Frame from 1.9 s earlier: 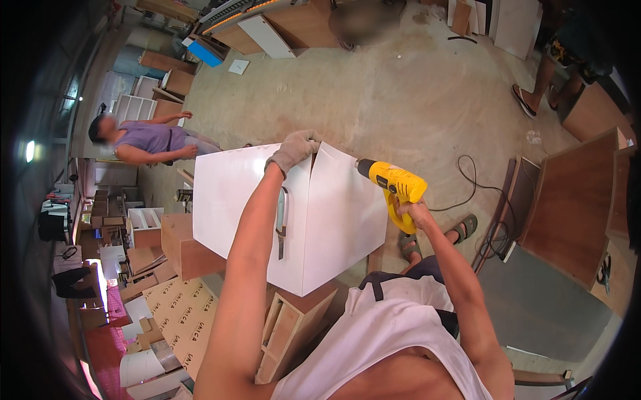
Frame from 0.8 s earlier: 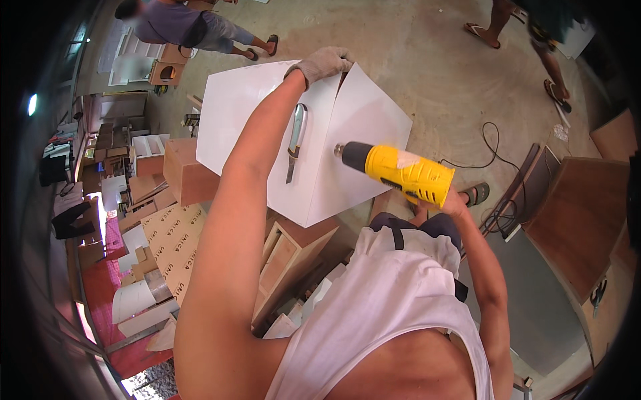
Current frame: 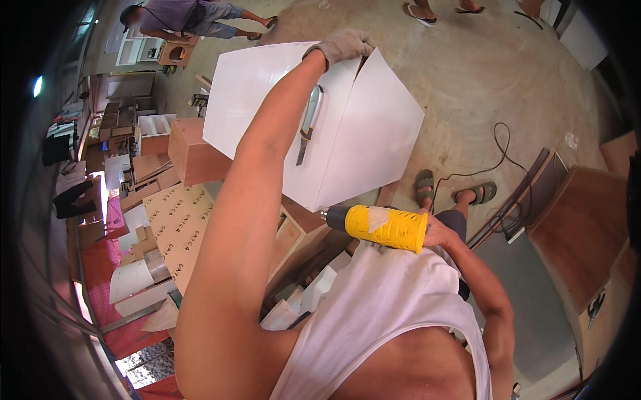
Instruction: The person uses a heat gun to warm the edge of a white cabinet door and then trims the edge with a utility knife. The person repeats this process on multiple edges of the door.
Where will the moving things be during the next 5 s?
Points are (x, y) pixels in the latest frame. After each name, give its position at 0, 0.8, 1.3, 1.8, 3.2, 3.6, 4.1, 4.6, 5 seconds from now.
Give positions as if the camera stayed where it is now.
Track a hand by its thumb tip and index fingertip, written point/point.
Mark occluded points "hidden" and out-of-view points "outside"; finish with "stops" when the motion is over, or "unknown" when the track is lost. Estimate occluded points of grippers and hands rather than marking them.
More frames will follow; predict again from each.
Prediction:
yellow heat gun: (381, 226) (398, 189) (410, 156) (428, 132) (434, 121) (433, 142) (423, 151) (418, 148) (426, 149)
white laminate sheet: (372, 130) (374, 126) (372, 117) (371, 137) stops
right hand: (402, 240)/(396, 228) (414, 214)/(411, 192) (421, 189)/(421, 163) (430, 160)/(430, 143) (432, 155)/(432, 140) (435, 171)/(433, 156) (432, 179)/(430, 163) (426, 178)/(425, 157) (429, 180)/(427, 166)

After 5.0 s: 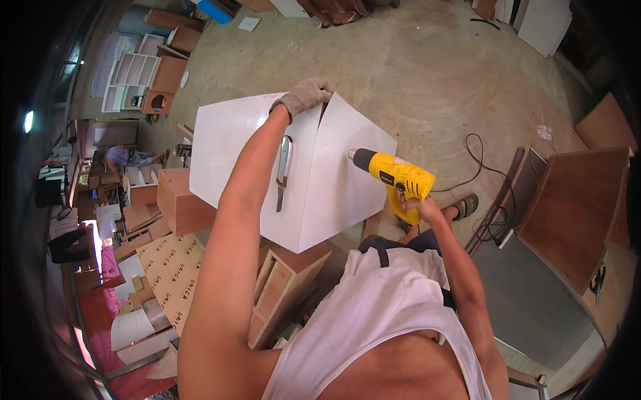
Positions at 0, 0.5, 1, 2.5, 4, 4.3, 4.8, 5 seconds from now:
yellow heat gun: (399, 178) (410, 150) (395, 175) (402, 173) (353, 22) (245, 104) (246, 167) (243, 165)
left hand: (328, 97)/(328, 96) (327, 98)/(328, 98) (327, 98)/(328, 96) (329, 100)/(330, 98) (376, 107)/(365, 99) (368, 100)/(354, 102) (353, 105)/(341, 113) (347, 112)/(345, 124)
right hand: (405, 207)/(401, 194) (409, 178)/(407, 167) (411, 203)/(404, 187) (406, 202)/(404, 187) (396, 31)/(374, 21) (279, 86)/(251, 91) (264, 143)/(246, 158) (267, 147)/(248, 162)

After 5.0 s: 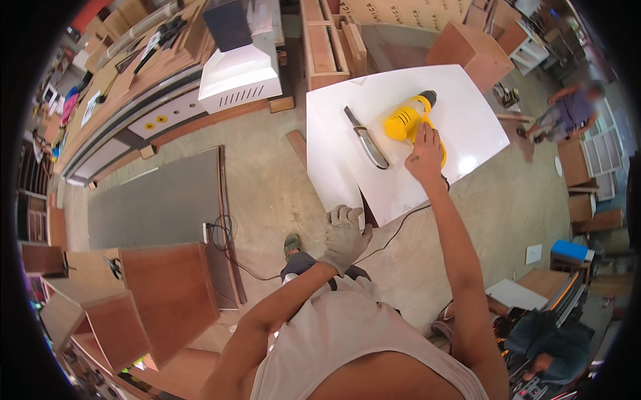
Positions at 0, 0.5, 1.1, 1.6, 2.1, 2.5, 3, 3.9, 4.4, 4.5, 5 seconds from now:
utility knife: (367, 140) (370, 141) (377, 263) (374, 227) (367, 209) (367, 218) (369, 234) (380, 264) (386, 224) (379, 223) (355, 176)
left hand: (366, 224)/(361, 214) (371, 222)/(359, 228) (362, 221)/(350, 224) (360, 220)/(348, 227) (360, 222)/(350, 228) (361, 224)/(349, 229) (357, 221)/(345, 227) (357, 212)/(346, 219) (365, 214)/(357, 222) (367, 214)/(358, 223) (373, 216)/(365, 224)
right hand: (412, 149)/(416, 125) (380, 155)/(384, 143) (375, 274)/(382, 262) (371, 246)/(376, 227) (371, 231)/(371, 207) (368, 243)/(369, 218) (366, 259)/(370, 233) (381, 277)/(384, 261) (407, 239)/(397, 220) (406, 236)/(396, 220) (381, 168)/(380, 167)

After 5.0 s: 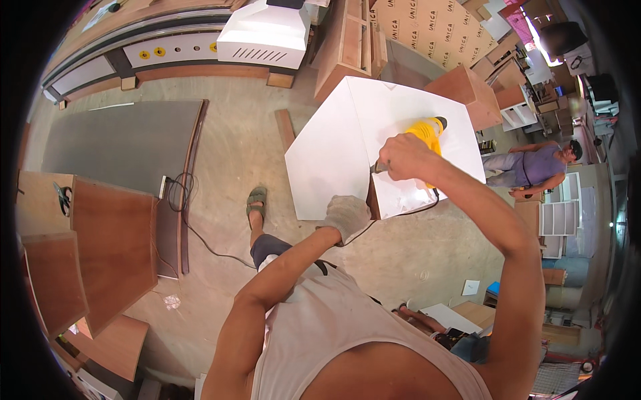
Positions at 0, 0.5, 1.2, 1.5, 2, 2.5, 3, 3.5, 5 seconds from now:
utility knife: (380, 166) (418, 114) (370, 198) (377, 173) (401, 90) (422, 166) (374, 171) (363, 170) (405, 224)
white laminate sheet: (329, 160) (330, 158) (330, 157) (325, 155) (328, 154) (336, 143) (335, 142) (331, 141) (337, 140)
left hand: (366, 210)/(355, 216) (363, 210)/(351, 216) (363, 212)/(351, 217) (364, 214)/(352, 220) (364, 215)/(353, 218) (359, 210)/(360, 191) (346, 194)/(356, 189) stops
right hand: (395, 168)/(393, 167) (435, 142)/(429, 125) (385, 202)/(382, 201) (391, 167)/(379, 168) (425, 109)/(414, 94) (432, 190)/(432, 177) (378, 190)/(380, 172) (368, 191)/(365, 175) (409, 244)/(414, 230)

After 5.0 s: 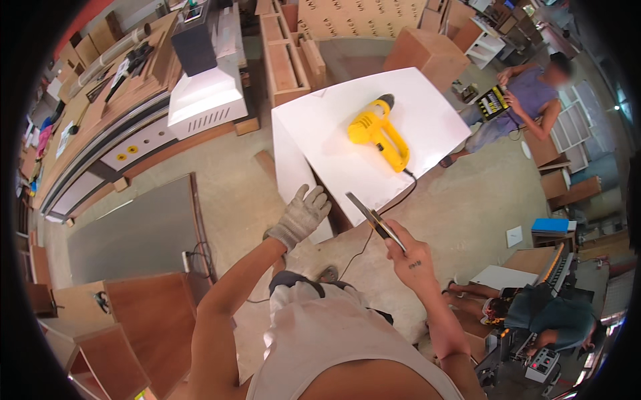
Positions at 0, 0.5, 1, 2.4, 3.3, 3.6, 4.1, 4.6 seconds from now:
utility knife: (379, 224) (394, 212) (380, 236) (329, 176) (289, 72) (326, 131) (347, 210) (322, 187)
left hand: (320, 214)/(328, 204) (315, 215)/(323, 205) (306, 211)/(315, 201) (339, 229)/(344, 215) (337, 217)/(338, 210) (331, 222)/(338, 210) (317, 226)/(331, 211) (316, 225)/(324, 214)
right hand: (389, 243)/(390, 226) (396, 232)/(391, 227) (384, 253)/(375, 256) (340, 172)/(340, 169) (307, 73)/(305, 65) (340, 133)/(346, 130) (354, 227)/(356, 207) (335, 219)/(331, 193)

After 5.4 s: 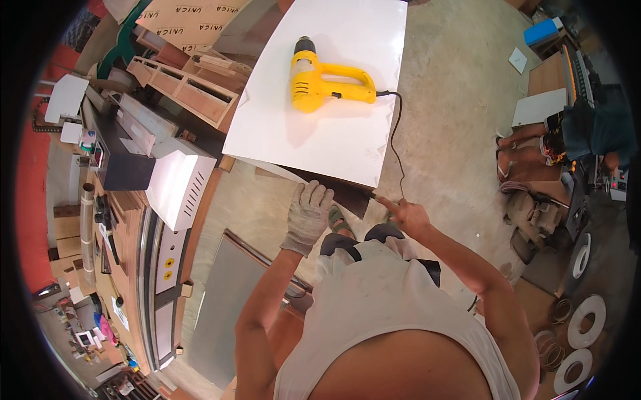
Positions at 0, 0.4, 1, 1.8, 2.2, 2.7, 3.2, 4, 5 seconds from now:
utility knife: (374, 197) (409, 216) (311, 173) (303, 176) (353, 195) (380, 198) (380, 204) (350, 196) (371, 202)
white laminate sheet: (306, 181) (305, 182) (287, 175) (287, 174) (310, 182) (318, 188) (322, 194) (312, 192) (318, 195)
left hand: (325, 207)/(330, 191) (323, 204)/(329, 188) (326, 207)/(331, 191) (328, 211)/(328, 195) (322, 209)/(328, 194) (319, 205)/(328, 188) (331, 222)/(337, 206) stops
right hand: (400, 217)/(382, 198) (428, 228)/(414, 216) (347, 192)/(326, 174) (335, 201)/(313, 177) (367, 227)/(358, 194) (402, 217)/(385, 198) (396, 216)/(387, 203) (365, 213)/(357, 197) (388, 218)/(374, 201)

